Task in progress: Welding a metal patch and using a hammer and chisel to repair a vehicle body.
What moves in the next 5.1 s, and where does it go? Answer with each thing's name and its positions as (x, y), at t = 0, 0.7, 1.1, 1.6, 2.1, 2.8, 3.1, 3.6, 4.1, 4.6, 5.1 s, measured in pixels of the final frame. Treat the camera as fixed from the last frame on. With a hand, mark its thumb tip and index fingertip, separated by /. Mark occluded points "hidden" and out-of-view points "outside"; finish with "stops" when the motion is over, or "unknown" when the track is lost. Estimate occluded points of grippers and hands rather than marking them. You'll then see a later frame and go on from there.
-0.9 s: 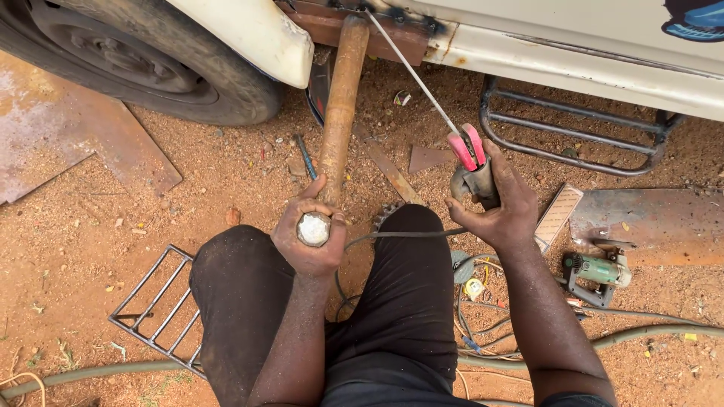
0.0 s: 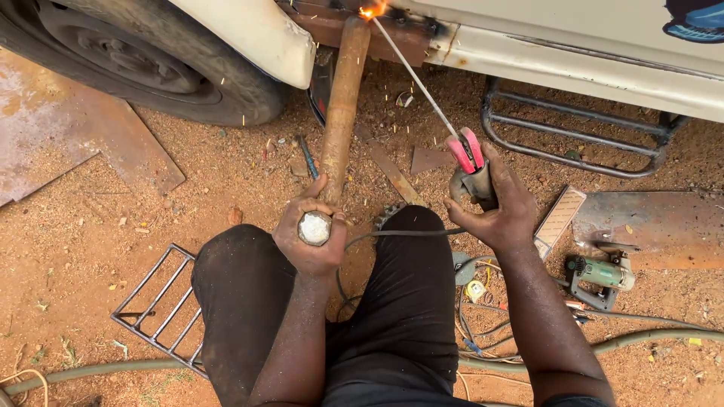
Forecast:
wooden-handled sledge hammer: (336, 147) (337, 146) (337, 146) (337, 146) (338, 146) (337, 146) (338, 146) (338, 145) (334, 145) (334, 137) (361, 158)
pink welding electrode holder with rod: (474, 168) (470, 166) (470, 167) (482, 180) (472, 172) (476, 184) (464, 175) (470, 181) (441, 200) (355, 158) (343, 193)
left hand: (334, 212)/(324, 206) (337, 211)/(328, 206) (337, 214)/(329, 209) (335, 212)/(327, 206) (337, 213)/(327, 206) (337, 214)/(328, 208) (338, 213)/(329, 208) (339, 214)/(330, 209) (338, 211)/(329, 206) (333, 206)/(326, 199) (354, 209)/(347, 198)
right hand: (447, 200)/(486, 144) (445, 198)/(484, 142) (444, 200)/(485, 144) (452, 201)/(492, 156) (444, 202)/(487, 151) (449, 206)/(485, 161) (439, 201)/(481, 153) (439, 201)/(483, 155) (422, 228)/(447, 193) (359, 177)/(357, 156) (359, 166)/(388, 127)

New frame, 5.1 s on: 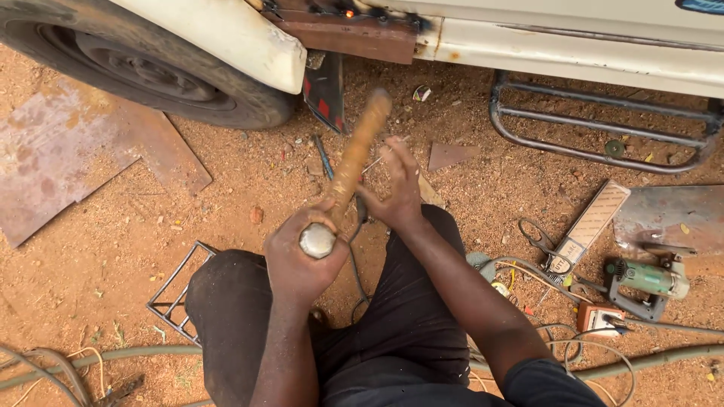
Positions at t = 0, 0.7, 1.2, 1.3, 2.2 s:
wooden-handled sledge hammer: (344, 183) (408, 146) (404, 126) (408, 132) (409, 133)
left hand: (337, 233)/(329, 224) (370, 54)/(366, 49) (371, 55)/(369, 49) (372, 53)/(370, 47) (366, 58)/(364, 48)
right hand: (357, 182)/(383, 143) (411, 157)/(419, 138) (406, 126)/(415, 118) (401, 131)/(413, 116) (392, 143)/(407, 114)

